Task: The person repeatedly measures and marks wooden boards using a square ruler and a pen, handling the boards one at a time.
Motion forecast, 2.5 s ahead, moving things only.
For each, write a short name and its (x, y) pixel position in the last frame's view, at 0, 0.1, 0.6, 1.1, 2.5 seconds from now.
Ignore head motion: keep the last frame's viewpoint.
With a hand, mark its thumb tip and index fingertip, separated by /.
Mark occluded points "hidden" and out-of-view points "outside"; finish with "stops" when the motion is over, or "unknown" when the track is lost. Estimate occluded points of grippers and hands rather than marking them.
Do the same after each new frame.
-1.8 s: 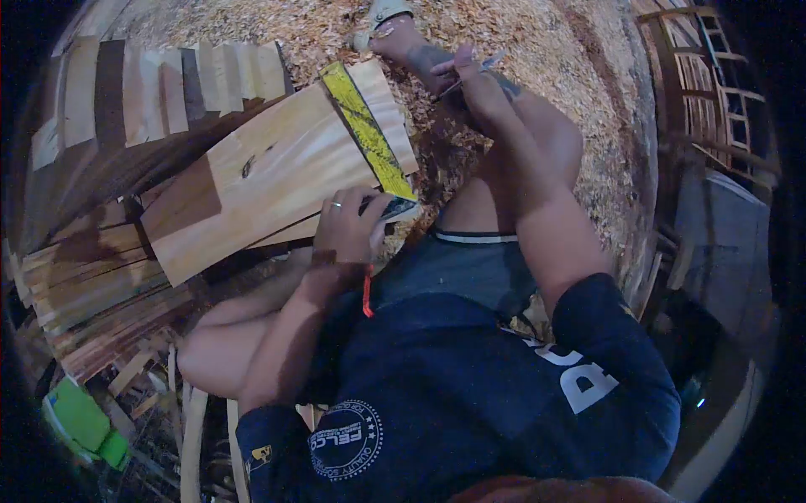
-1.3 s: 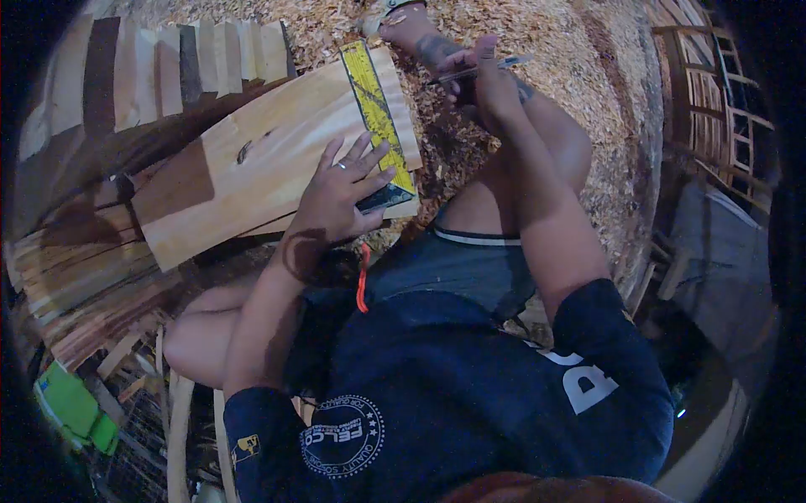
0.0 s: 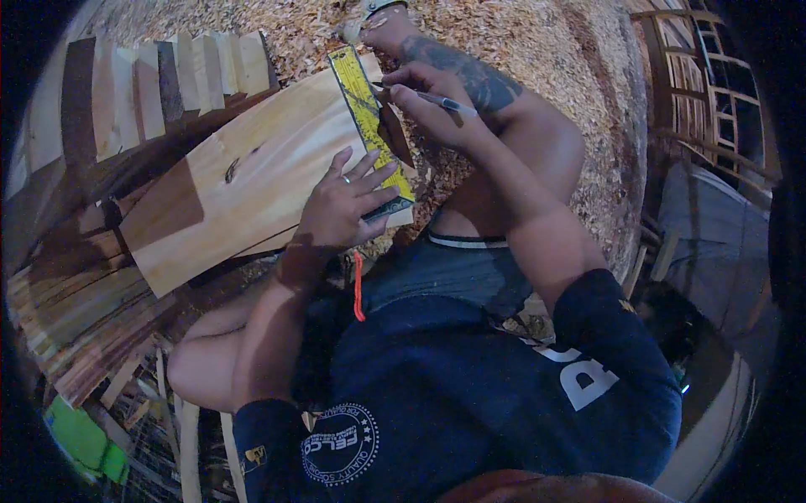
ballpoint pen: (424, 97) (425, 96) (423, 98) (408, 119) (399, 68)
right hand: (396, 91)/(392, 84) (395, 92)/(391, 83) (393, 93)/(389, 81) (384, 101)/(384, 88) (368, 66)/(371, 61)

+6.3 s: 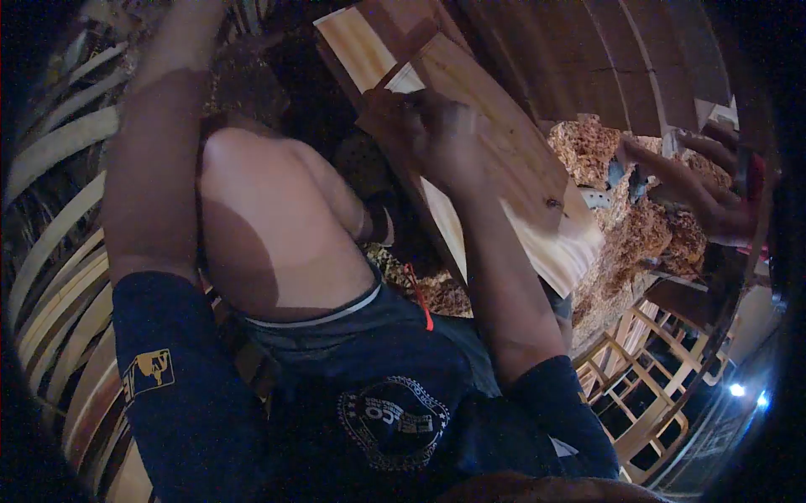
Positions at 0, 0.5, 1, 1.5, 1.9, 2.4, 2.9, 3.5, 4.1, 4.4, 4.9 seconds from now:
ballpoint pen: hidden (578, 272) (612, 332) (644, 411) outside (567, 334) (562, 329) (547, 299) (536, 290) (530, 289) (529, 284)
wooden board with large dark knot: hidden (487, 156) (495, 165) (585, 167) hidden hidden outside hidden hidden hidden hidden

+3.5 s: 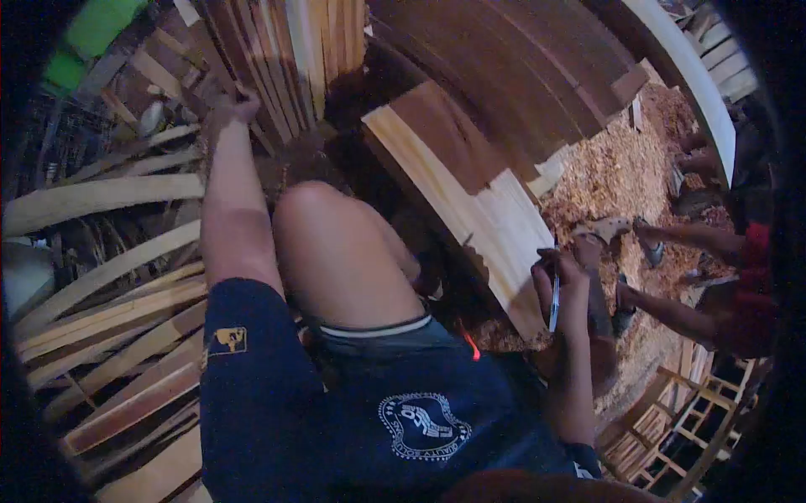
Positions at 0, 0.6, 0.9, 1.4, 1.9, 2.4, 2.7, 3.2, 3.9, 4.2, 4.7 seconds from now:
ballpoint pen: (555, 289) (547, 287) (544, 290) (543, 288) (541, 293) (551, 316) (550, 307) (579, 295) (705, 367) (719, 351) hidden
wooden board with large dark knot: (223, 69) (227, 58) (230, 56) (236, 57) (251, 55) (251, 55) hidden hidden hidden hidden hidden
pale wooden board with small knot: (469, 204) (469, 204) (469, 204) (469, 204) (469, 204) (480, 217) (478, 220) (502, 218) (508, 229) stops
left hand: (242, 68)/(231, 73) (241, 49)/(218, 51) (243, 45)/(210, 39) (221, 0)/outside outside (402, 123)/(397, 100) (391, 127)/(381, 118) (411, 154)/(414, 122) (472, 160)/(486, 121) (506, 123)/(507, 88) (519, 149)/(524, 136)
right hand: (540, 269)/(542, 254) (537, 275)/(540, 262) (533, 280)/(535, 266) (532, 276)/(534, 261) (535, 286)/(539, 268) (564, 308)/(573, 304) (558, 299)/(566, 294) (584, 287)/(590, 283) (718, 351)/(714, 341) (731, 339)/(725, 327) (705, 308)/(707, 297)

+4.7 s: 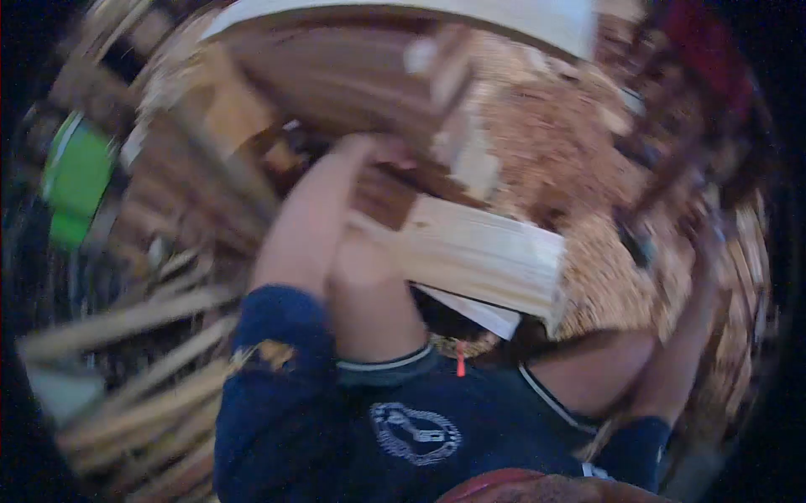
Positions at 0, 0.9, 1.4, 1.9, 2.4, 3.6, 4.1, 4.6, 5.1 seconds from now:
ballpoint pen: hidden hidden (733, 231) (729, 227) (717, 221) (678, 228) (680, 225) (676, 212) (674, 221)
left hand: (410, 174)/(417, 157) (389, 178)/(393, 158) (397, 168)/(404, 159) (397, 162)/(393, 149) (386, 164)/(375, 160) (391, 176)/(379, 164) (382, 189)/(372, 180) (375, 187)/(369, 178) (371, 184)/(375, 177)
right hand: (702, 210)/(700, 196) (733, 178)/(719, 164) (742, 212)/(727, 203) (740, 208)/(717, 189) (719, 196)/(700, 190) (667, 215)/(658, 226) (675, 211)/(668, 215) (668, 197)/(659, 207) (666, 204)/(664, 211)

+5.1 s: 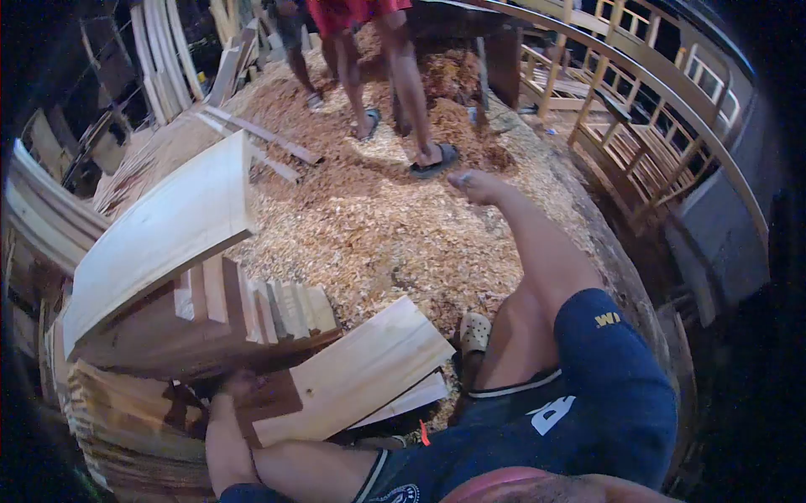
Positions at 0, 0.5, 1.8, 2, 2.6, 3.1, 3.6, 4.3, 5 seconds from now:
ballpoint pen: (465, 181) (468, 187) (471, 201) (470, 197) (470, 196) (468, 185) (478, 174) (459, 127) (428, 63)
left hand: (261, 381)/(260, 373) (261, 380)/(255, 382) (257, 381)/(248, 378) (255, 382)/(246, 379) (253, 382)/(245, 377) (255, 383)/(247, 380) (253, 382)/(246, 378) (238, 374)/(229, 368) (246, 386)/(237, 382)
right hand: (445, 181)/(453, 183) (454, 193)/(469, 206) (468, 208)/(465, 207) (464, 205)/(464, 205) (461, 203)/(466, 206) (453, 197)/(464, 206) (458, 173)/(459, 176) (457, 48)/(446, 71) (435, 77)/(448, 64)

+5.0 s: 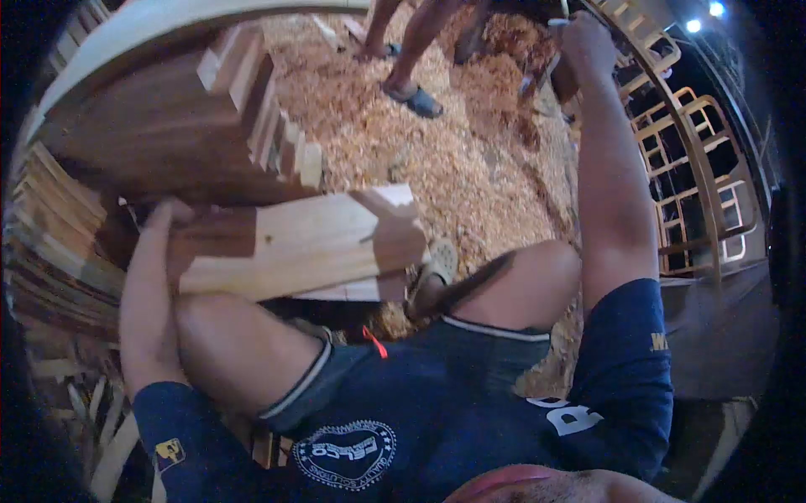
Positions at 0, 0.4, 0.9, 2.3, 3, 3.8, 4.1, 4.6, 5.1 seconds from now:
yellow square ruler with dark handle: (550, 67) (443, 160) (415, 211) (411, 229) (408, 226) (422, 224) (453, 194) (477, 189) hidden
ballpoint pen: (563, 15) (494, 157) hidden (435, 193) (431, 182) (474, 227) (475, 228) hidden hidden
pale wooden board with small knot: (296, 245) (296, 245) (296, 245) (296, 245) (296, 245) (296, 245) (296, 245) (295, 241) (358, 200)
left hand: (200, 215)/(191, 208) (372, 218)/(388, 160) (410, 268)/(420, 237) (404, 285)/(421, 253) (402, 285)/(419, 254) (415, 276)/(426, 260) (438, 191)/(435, 178) (363, 217)/(337, 196) (394, 189)/(334, 132)
right hand: (562, 27)/(575, 27) (458, 149)/(449, 158) (423, 243)/(428, 239) (420, 187)/(413, 187) (420, 189)/(418, 197) (450, 225)/(448, 210) (451, 212)/(458, 192) (467, 222)/(477, 212) (444, 205)/(449, 202)

